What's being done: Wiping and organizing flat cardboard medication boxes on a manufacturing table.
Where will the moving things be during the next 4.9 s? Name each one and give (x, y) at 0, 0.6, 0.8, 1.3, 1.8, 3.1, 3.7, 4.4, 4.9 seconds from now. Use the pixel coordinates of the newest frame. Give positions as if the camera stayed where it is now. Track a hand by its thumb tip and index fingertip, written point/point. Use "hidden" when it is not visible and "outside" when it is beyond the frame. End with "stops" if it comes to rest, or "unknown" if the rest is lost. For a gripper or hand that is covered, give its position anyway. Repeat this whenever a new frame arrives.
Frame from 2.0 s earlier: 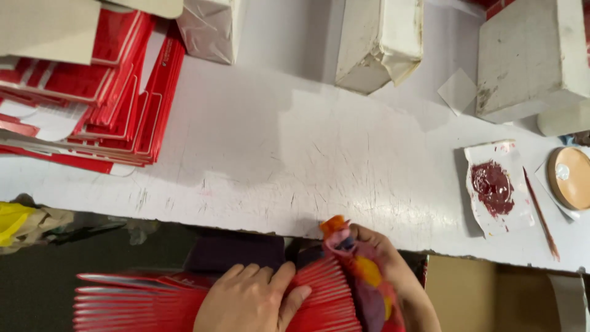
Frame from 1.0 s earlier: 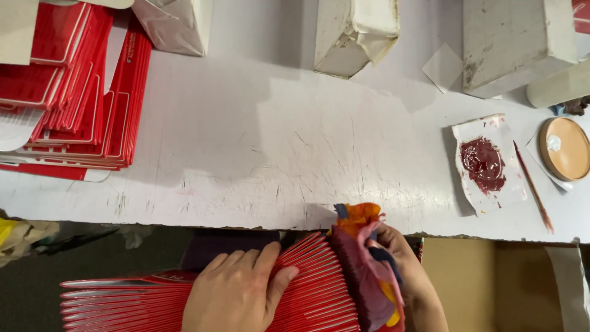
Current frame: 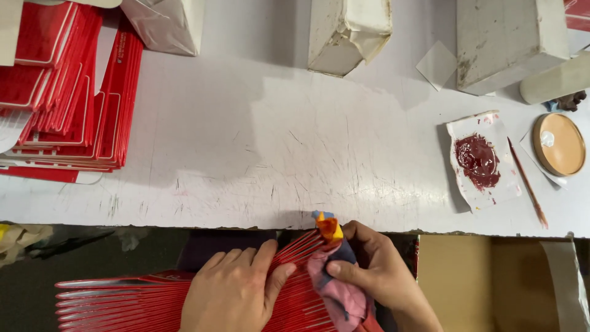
bundle of flat red medication boxes: (214, 304) (215, 300) (214, 299) (215, 296) (216, 297) (216, 295) (229, 288) (232, 297) (221, 285)
multicolored cloth rag: (341, 277) (359, 268) (337, 278) (350, 285) (354, 285) (351, 286) (366, 283) (374, 301) (353, 294)
left hand: (288, 266)/(269, 244) (287, 260)/(268, 241) (286, 261)/(268, 240) (282, 261)/(262, 243) (281, 261)/(261, 240) (281, 253)/(259, 238) (283, 247)/(261, 231) (280, 252)/(259, 235) outside/(315, 235)
right hand: (333, 267)/(331, 241) (355, 257)/(349, 238) (331, 284)/(337, 254) (339, 288)/(329, 250) (348, 279)/(344, 257) (345, 295)/(343, 248) (369, 302)/(365, 264) outside/(367, 289) (350, 304)/(350, 273)

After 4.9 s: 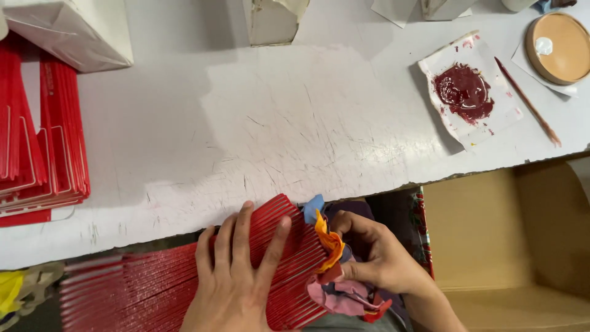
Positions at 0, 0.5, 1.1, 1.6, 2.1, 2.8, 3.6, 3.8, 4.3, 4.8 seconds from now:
bundle of flat red medication boxes: (198, 281) (198, 284) (194, 279) (193, 286) (189, 286) (189, 287) (189, 291) (190, 295) (189, 297) (192, 302)
multicolored cloth rag: (338, 263) (335, 276) (345, 273) (343, 276) (336, 269) (340, 250) (326, 250) (352, 247) (345, 261) (350, 258)
left hand: (305, 318)/(282, 214) (289, 309)/(283, 202) (292, 301)/(284, 203) (294, 301)/(286, 202) (295, 304)/(284, 202) (294, 309)/(280, 205) (294, 289)/(287, 227) (308, 306)/(287, 232) (312, 312)/(308, 249) (317, 330)/(309, 250)
right hand: (334, 273)/(335, 243) (334, 290)/(344, 255) (339, 282)/(346, 254) (338, 271)/(333, 242) (342, 263)/(339, 215) (354, 242)/(356, 202) (322, 247)/(319, 220) (342, 247)/(333, 217) (337, 263)/(328, 216) (353, 259)/(342, 214)

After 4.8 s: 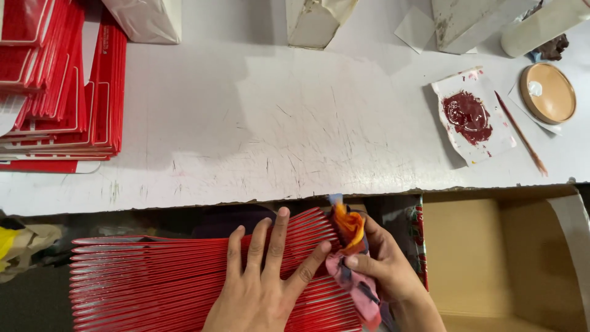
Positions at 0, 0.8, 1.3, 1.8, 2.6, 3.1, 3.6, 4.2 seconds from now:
bundle of flat red medication boxes: (210, 281) (178, 297) (149, 311) outside outside (147, 331) outside (27, 292)
multicolored cloth rag: (352, 260) (343, 259) (323, 228) (172, 283) (194, 277) (211, 278) (183, 297) outside
left hand: (325, 319)/(325, 237) (277, 324)/(254, 229) outside/(167, 224) outside/(164, 254) outside/(166, 279) outside/(167, 275) outside/(175, 245) outside/(181, 265)
right hand: (356, 258)/(345, 220) (355, 258)/(340, 219) (335, 216)/(327, 192) (190, 322)/(158, 302) (189, 282)/(183, 262) (203, 282)/(191, 267) outside/(170, 318) outside

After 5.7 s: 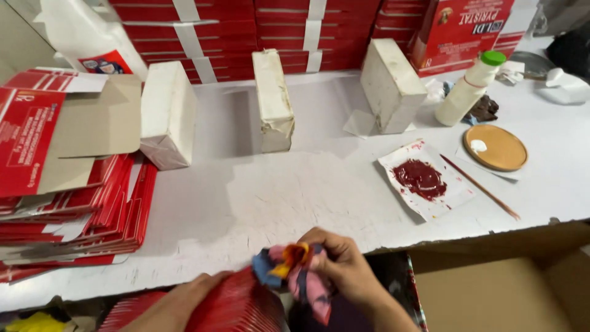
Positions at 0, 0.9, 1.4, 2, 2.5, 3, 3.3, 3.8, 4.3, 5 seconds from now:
bundle of flat red medication boxes: (212, 309) (150, 317) (191, 305) (177, 320) (186, 325) (216, 328) (287, 287) (207, 313) (222, 318) (200, 316)
multicolored cloth rag: (297, 275) (219, 225) (257, 242) (234, 257) (203, 279) (161, 309) outside (222, 234) (199, 292) (212, 281)
left hand: outside/(217, 308) outside/(135, 238) outside/(221, 250) outside/(216, 243) outside/(226, 263) outside/(233, 257) outside/(231, 258) outside/(220, 256) outside/(219, 252) outside/(210, 247)
right hand: (306, 257)/(297, 254) (230, 193)/(218, 188) (232, 221)/(226, 234) (219, 246)/(215, 250) (178, 277)/(176, 262) (146, 302)/(153, 281) outside/(89, 314) (204, 238)/(209, 227) (185, 291)/(183, 271) (192, 267)/(193, 246)

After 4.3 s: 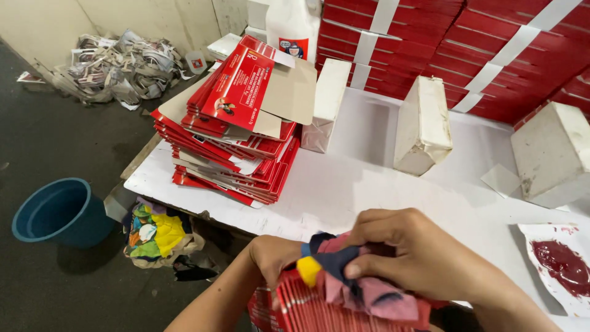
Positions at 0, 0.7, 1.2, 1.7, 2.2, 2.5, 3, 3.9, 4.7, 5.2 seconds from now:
bundle of flat red medication boxes: (323, 309) (325, 298) (318, 306) (311, 312) (307, 301) (304, 296) (308, 294) (327, 290) (320, 289) (322, 286)
multicolored cloth rag: (358, 279) (376, 275) (326, 259) (446, 252) (392, 278) (396, 301) (445, 285) (432, 304) outside (412, 313)
left hand: (271, 311)/(331, 248) (270, 318)/(340, 241) outside/(283, 318) outside/(300, 308) outside/(361, 263) outside/(364, 256) outside/(372, 259) (361, 297)/(368, 278) outside/(372, 260) outside/(375, 254)
right hand: (348, 272)/(342, 254) (363, 255)/(360, 236) (251, 326)/(237, 310) (471, 211)/(456, 220) (408, 247)/(410, 248) (403, 284)/(418, 287) (462, 266)/(460, 271) (433, 279)/(443, 290) outside (413, 299)/(416, 293)

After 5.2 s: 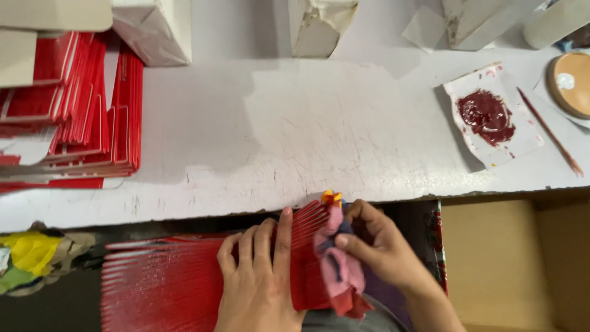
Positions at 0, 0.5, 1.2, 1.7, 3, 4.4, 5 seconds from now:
bundle of flat red medication boxes: (217, 279) (215, 278) (217, 282) (223, 277) (208, 282) (198, 289) (218, 289)
multicolored cloth rag: (339, 256) (356, 264) (347, 269) (358, 252) (333, 264) (376, 177) (376, 177)
left hand: (307, 298)/(279, 213) (304, 301)/(285, 213) (301, 295)/(286, 205) (304, 293)/(277, 207) (284, 271)/(275, 223) unknown
right hand: (338, 241)/(341, 230) (346, 254)/(348, 232) (338, 273)/(349, 243) (358, 250)/(350, 231) (326, 251)/(330, 236) (261, 298)/(215, 275) (247, 327)/(206, 258)

